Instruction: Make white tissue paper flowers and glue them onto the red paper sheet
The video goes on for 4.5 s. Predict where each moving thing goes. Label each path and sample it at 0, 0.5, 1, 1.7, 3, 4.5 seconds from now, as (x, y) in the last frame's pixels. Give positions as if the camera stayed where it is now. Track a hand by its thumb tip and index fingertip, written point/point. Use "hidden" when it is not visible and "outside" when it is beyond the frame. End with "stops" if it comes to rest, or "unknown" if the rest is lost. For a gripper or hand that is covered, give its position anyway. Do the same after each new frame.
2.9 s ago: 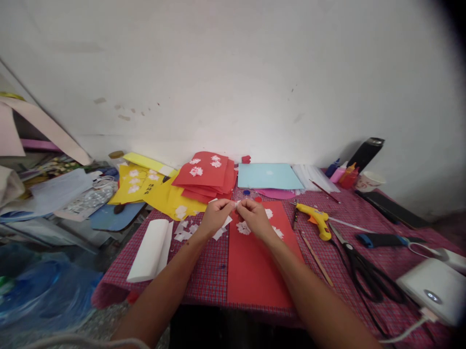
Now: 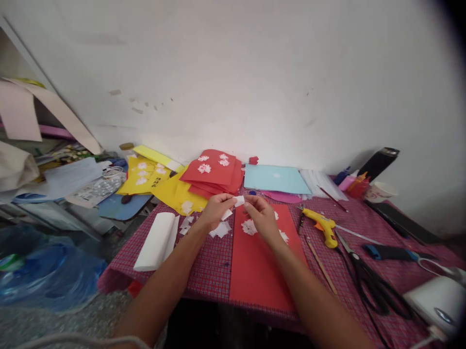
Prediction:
left hand: (237, 199)/(236, 204) (240, 204)/(240, 206) (242, 206)/(240, 208) (242, 204)/(237, 210) (242, 203)/(237, 210) (243, 207)/(240, 212)
right hand: (246, 203)/(245, 198) (247, 203)/(247, 212) (248, 201)/(246, 208) (247, 201)/(246, 210) (241, 209)/(240, 210) (247, 203)/(246, 211)

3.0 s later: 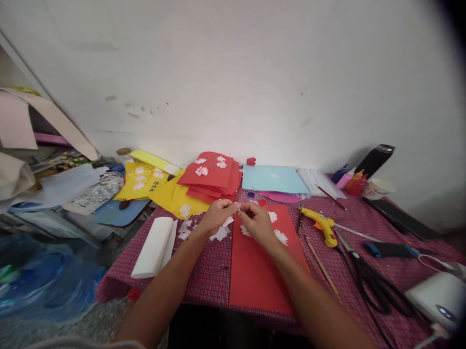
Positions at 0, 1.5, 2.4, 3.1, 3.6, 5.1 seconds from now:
small stack of white tissue squares: (239, 207) (241, 206) (220, 192) (237, 204) (235, 212) (238, 206)
left hand: (239, 205)/(235, 213) (241, 210)/(238, 214) (224, 193)/(219, 198) (238, 205)/(234, 208) (223, 193)/(221, 196) (235, 199)/(237, 202)
right hand: (239, 211)/(238, 212) (245, 205)/(245, 213) (230, 219)/(228, 223) (247, 201)/(241, 210) (238, 212)/(242, 219) (243, 207)/(245, 212)

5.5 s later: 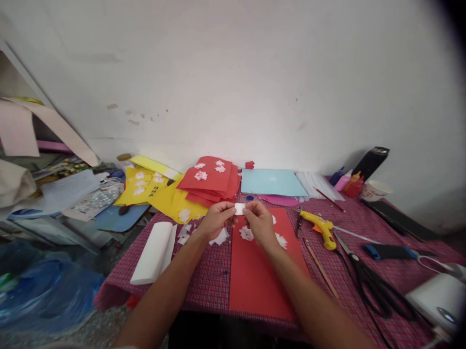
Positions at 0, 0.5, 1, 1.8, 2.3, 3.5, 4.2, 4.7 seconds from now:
right hand: (245, 209)/(247, 208) (244, 211)/(245, 210) (245, 212)/(241, 213) (247, 212)/(241, 214) (239, 216)/(238, 212) (239, 214)/(237, 218) (244, 209)/(246, 216) (248, 206)/(249, 214)

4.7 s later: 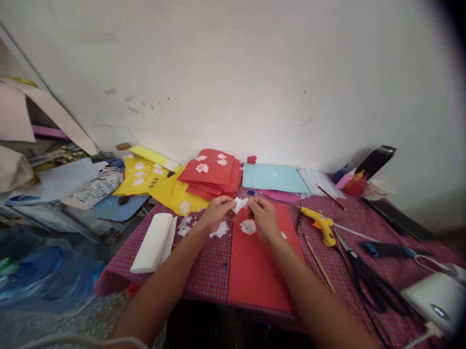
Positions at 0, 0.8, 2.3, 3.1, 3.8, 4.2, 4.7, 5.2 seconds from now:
right hand: (250, 201)/(250, 208) (256, 198)/(257, 204) (238, 208)/(239, 206) (241, 207)/(239, 211) (242, 205)/(243, 213) (243, 205)/(244, 212) (242, 207)/(241, 206) (244, 203)/(245, 210)

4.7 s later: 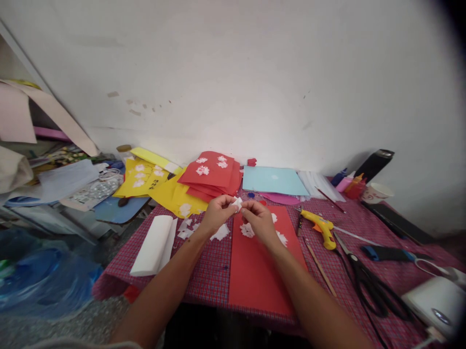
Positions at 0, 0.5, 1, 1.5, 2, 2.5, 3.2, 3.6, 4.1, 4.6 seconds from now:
left hand: (239, 207)/(237, 205) (239, 207)/(237, 205) (233, 200)/(231, 199) (232, 199)/(231, 198) (236, 205)/(235, 196) (239, 211)/(243, 208) stops

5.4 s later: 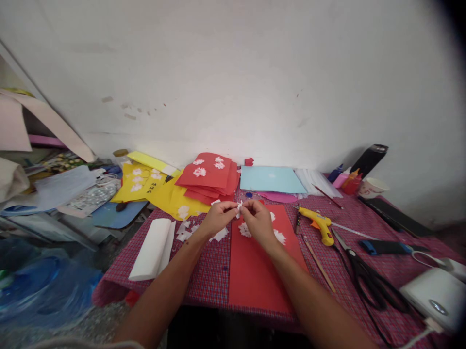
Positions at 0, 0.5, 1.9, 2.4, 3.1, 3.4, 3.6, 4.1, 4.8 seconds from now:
small stack of white tissue squares: (239, 207) (238, 207) (236, 205) (222, 197) (232, 202) (237, 208) (227, 202) (221, 198) (235, 206)
thin white tissue square: hidden hidden hidden hidden hidden hidden (242, 203) (216, 233) hidden
left hand: (239, 210)/(244, 208) (238, 209)/(242, 209) (234, 203)/(236, 208) (221, 195)/(223, 197) (230, 200)/(233, 204) (236, 205)/(237, 209) (227, 197)/(229, 201) (220, 194)/(222, 194) (234, 212)/(239, 203)
right hand: (243, 208)/(242, 210) (242, 209)/(242, 210) (243, 206)/(245, 212) (237, 214)/(236, 219) (243, 206)/(242, 203) (244, 205)/(244, 207) (248, 203)/(247, 207) (224, 236)/(220, 239) (240, 212)/(238, 212)

